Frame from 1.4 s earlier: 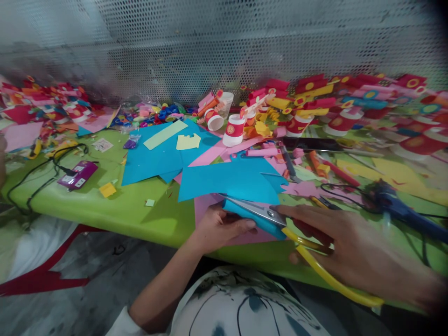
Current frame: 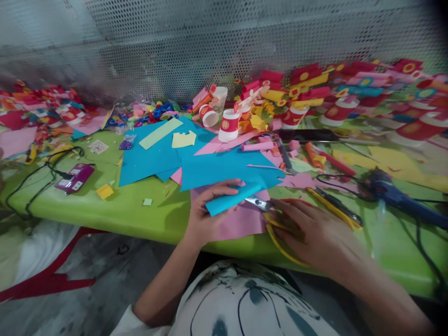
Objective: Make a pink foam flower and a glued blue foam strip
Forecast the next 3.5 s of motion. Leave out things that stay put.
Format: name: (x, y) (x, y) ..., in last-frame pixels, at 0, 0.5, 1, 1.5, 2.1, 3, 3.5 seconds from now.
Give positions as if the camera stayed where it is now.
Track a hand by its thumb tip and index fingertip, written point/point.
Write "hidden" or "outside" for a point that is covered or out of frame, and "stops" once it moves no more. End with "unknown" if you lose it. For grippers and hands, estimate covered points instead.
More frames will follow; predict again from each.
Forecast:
yellow-handled scissors: (272, 215) (254, 216) stops
rolled blue foam strip: (233, 198) (216, 185) (251, 165) (264, 158) (258, 159) (257, 159) (253, 158)
left hand: (238, 204)/(236, 192) (217, 181)/(211, 174) (242, 167)/(238, 168) (257, 143)/(254, 152) (266, 165)/(261, 152) (265, 167)/(258, 150) (262, 164)/(253, 155)
right hand: (275, 222)/(270, 202) (259, 215)/(254, 202) (269, 178)/(270, 158) (283, 163)/(276, 166) (277, 165)/(267, 168) (280, 165)/(270, 174) (273, 168)/(269, 164)

